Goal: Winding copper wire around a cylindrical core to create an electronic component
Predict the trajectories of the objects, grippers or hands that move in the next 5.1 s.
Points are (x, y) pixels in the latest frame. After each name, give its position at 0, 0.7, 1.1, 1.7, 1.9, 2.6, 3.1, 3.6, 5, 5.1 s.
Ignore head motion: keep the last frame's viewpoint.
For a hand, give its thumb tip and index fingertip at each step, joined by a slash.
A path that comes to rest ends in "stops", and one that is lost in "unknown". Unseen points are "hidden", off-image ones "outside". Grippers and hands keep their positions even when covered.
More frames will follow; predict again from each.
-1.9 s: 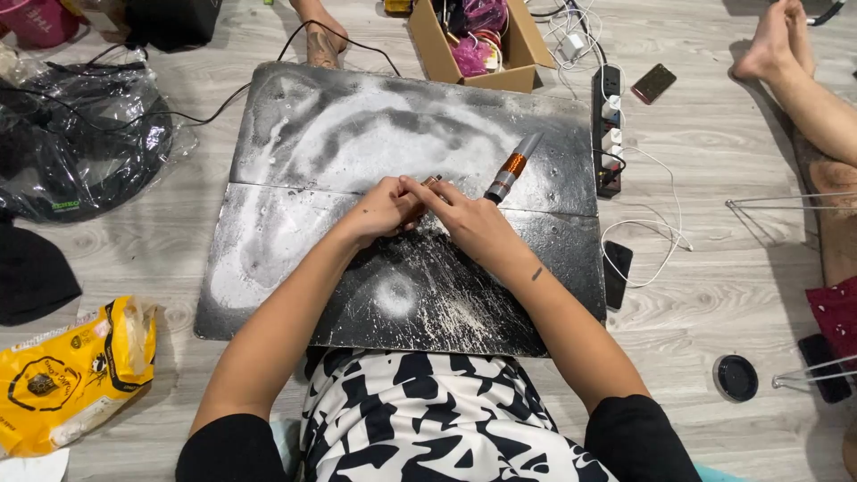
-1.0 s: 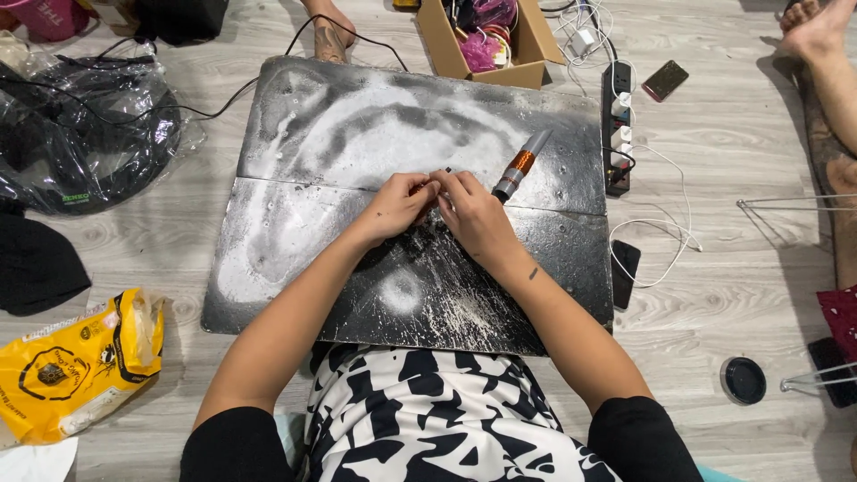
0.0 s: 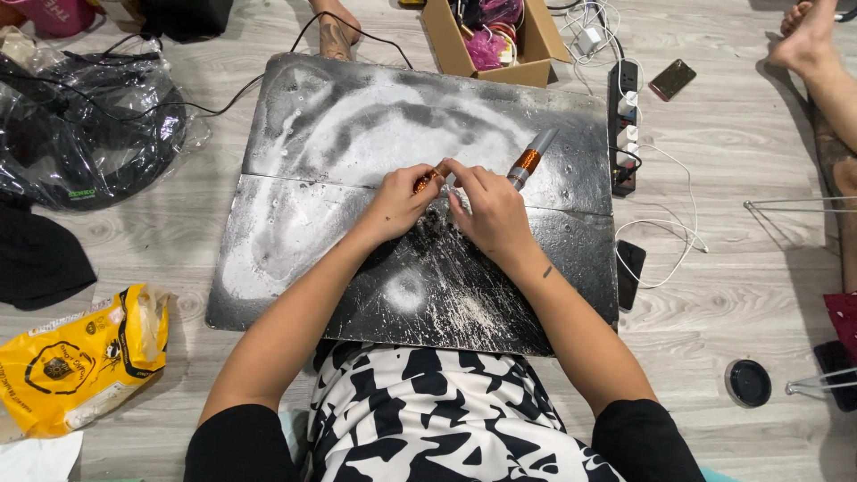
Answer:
wooden core wound with copper wire: (426, 179) (426, 181) (415, 167) (418, 176) (420, 206) (418, 199) (427, 221) (424, 214) (392, 171) (393, 172)
left hand: (442, 181)/(442, 192) (442, 181)/(443, 194) (424, 171)/(429, 185) (425, 183)/(436, 184) (431, 213)/(434, 187) (423, 210)/(416, 184) (429, 232)/(428, 215) (432, 226)/(430, 219) (392, 137)/(408, 165) (397, 135)/(410, 166)
right hand: (453, 189)/(447, 158) (453, 194)/(441, 165) (453, 205)/(444, 178) (444, 204)/(436, 204) (447, 212)/(439, 213) (446, 217)/(439, 213) (450, 221)/(439, 217) (446, 212)/(445, 209) (464, 199)/(459, 166) (458, 205)/(456, 169)

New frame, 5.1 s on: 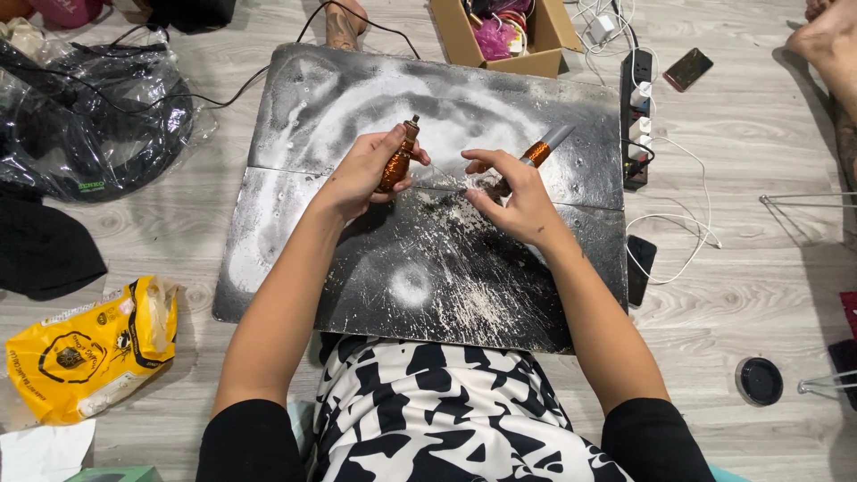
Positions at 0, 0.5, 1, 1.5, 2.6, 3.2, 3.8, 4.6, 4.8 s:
wooden core wound with copper wire: (398, 159) (407, 180) (418, 198) (422, 190) (418, 169) (402, 154) (393, 150) (378, 141) (377, 140)
left hand: (402, 121)/(416, 153) (420, 142)/(430, 177) (432, 163)/(439, 200) (428, 153)/(444, 187) (415, 131)/(449, 148) (394, 117)/(425, 129) (384, 114)/(413, 124) (366, 107)/(395, 114) (365, 106)/(394, 113)
right hand: (465, 193)/(463, 156) (469, 178)/(466, 179) (479, 165)/(476, 168) (467, 182)/(466, 179) (492, 160)/(479, 165) (475, 180)/(469, 190) (488, 179)/(466, 168) (497, 187)/(481, 152) (498, 183)/(492, 160)

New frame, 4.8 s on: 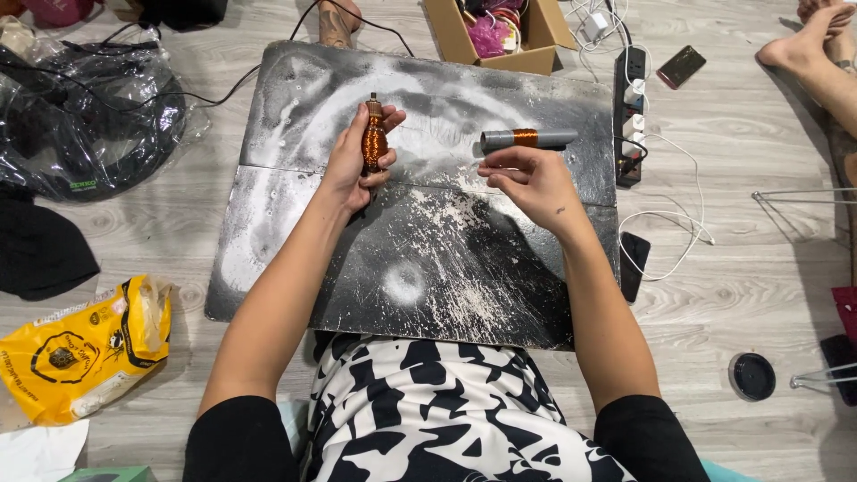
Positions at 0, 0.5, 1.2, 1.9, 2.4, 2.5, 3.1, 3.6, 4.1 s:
right hand: (494, 181)/(488, 157) (497, 163)/(532, 182) (541, 170)/(519, 145) (560, 148)/(503, 126) (563, 147)/(548, 157) (577, 153)/(560, 162) (548, 167)/(573, 189) (549, 156)/(559, 162) (580, 148)/(559, 108)

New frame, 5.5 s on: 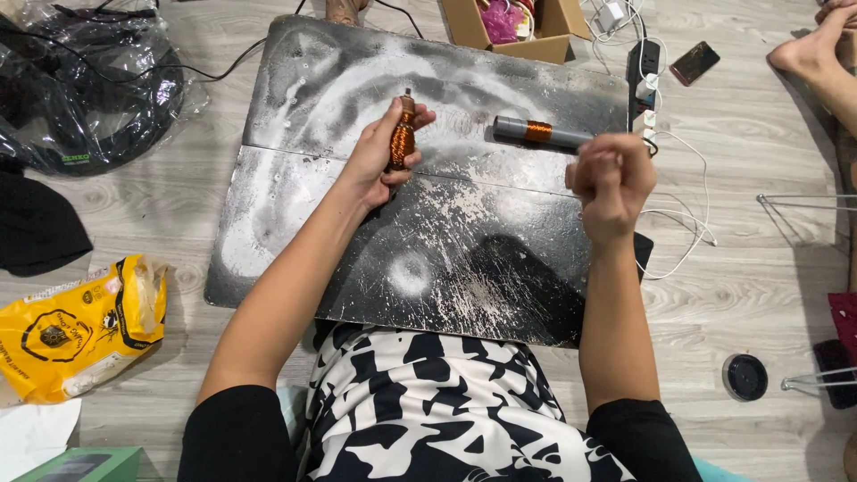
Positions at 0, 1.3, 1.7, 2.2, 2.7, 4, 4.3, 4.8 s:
wooden core wound with copper wire: (402, 135) (270, 145) (368, 169) (424, 194) (450, 228) (446, 208) (441, 178) (455, 222)
left hand: (397, 97)/(423, 111) (270, 104)/(292, 115) (395, 159)/(405, 165) (453, 199)/(454, 171) (453, 244)/(455, 179) (446, 222)/(446, 166) (443, 201)/(436, 142) (448, 238)/(456, 176)
right hand: (608, 147)/(587, 152) (507, 282)/(498, 246) (505, 240)/(510, 177) (445, 204)/(442, 194) (473, 193)/(465, 185) (465, 196)/(461, 197) (464, 208)/(458, 203) (474, 182)/(468, 178)

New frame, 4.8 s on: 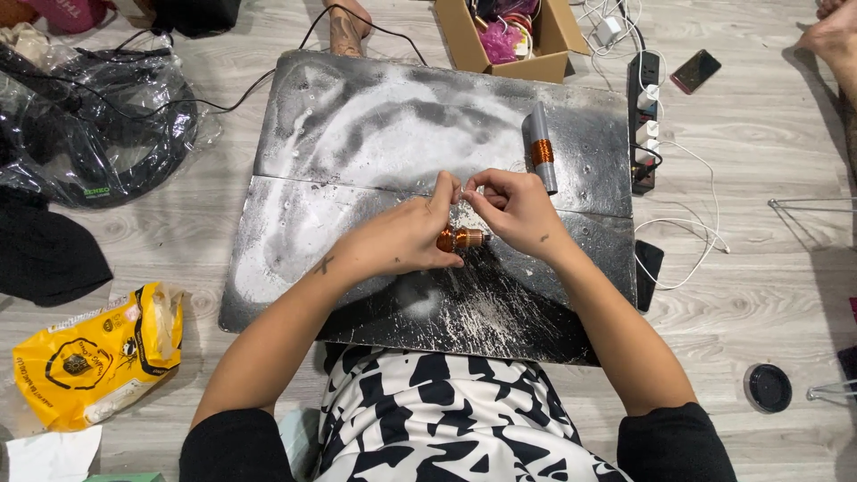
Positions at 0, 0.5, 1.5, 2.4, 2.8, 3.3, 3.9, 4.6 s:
wooden core wound with copper wire: (457, 240) (444, 208) (445, 195) (450, 213) (451, 235) (454, 231) (437, 198) (450, 219)
left hand: (450, 255)/(455, 196) (436, 225)/(441, 173) (438, 213)/(436, 158) (441, 230)/(447, 172) (444, 251)/(453, 185) (445, 243)/(452, 182) (427, 216)/(428, 163) (438, 233)/(444, 164)
right hand: (473, 200)/(467, 197) (466, 238)/(457, 234) (464, 228)/(459, 227) (465, 228)/(457, 226) (475, 206)/(470, 206) (464, 225)/(456, 221) (455, 227)/(447, 223) (469, 205)/(460, 203)

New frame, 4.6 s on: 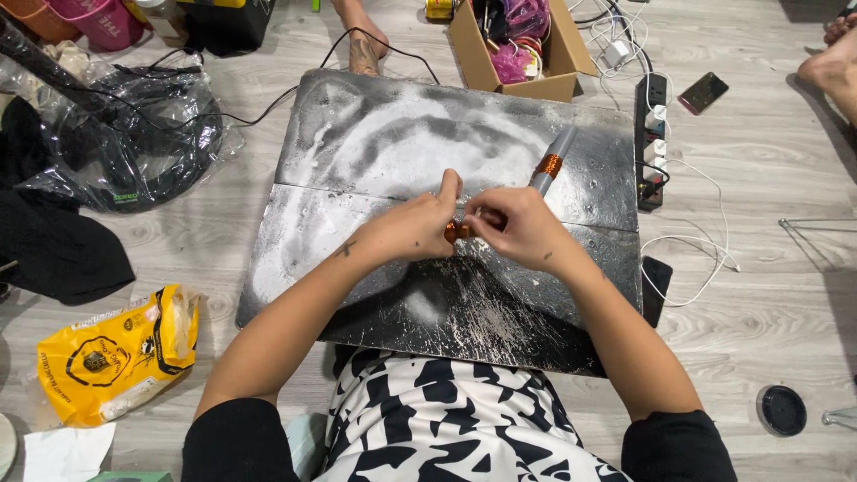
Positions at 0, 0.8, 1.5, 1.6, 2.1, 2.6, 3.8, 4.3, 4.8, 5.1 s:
wooden core wound with copper wire: (455, 230) (425, 177) (427, 168) (426, 165) (403, 157) (430, 179) (421, 167) (416, 174) (444, 217) (417, 200)
left hand: (444, 243)/(450, 178) (441, 188)/(436, 198) (445, 172)/(442, 185) (441, 169)/(441, 180) (415, 146)/(418, 157) (447, 190)/(450, 197) (434, 160)/(433, 150) (438, 170)/(433, 163) (462, 225)/(467, 216) (427, 213)/(435, 207)
right hand: (474, 216)/(465, 214) (526, 172)/(513, 150) (479, 190)/(478, 173) (482, 188)/(477, 178) (485, 190)/(475, 183) (481, 187)/(473, 180) (485, 198)/(484, 207) (473, 201)/(473, 207) (481, 188)/(481, 202) (510, 170)/(495, 187)

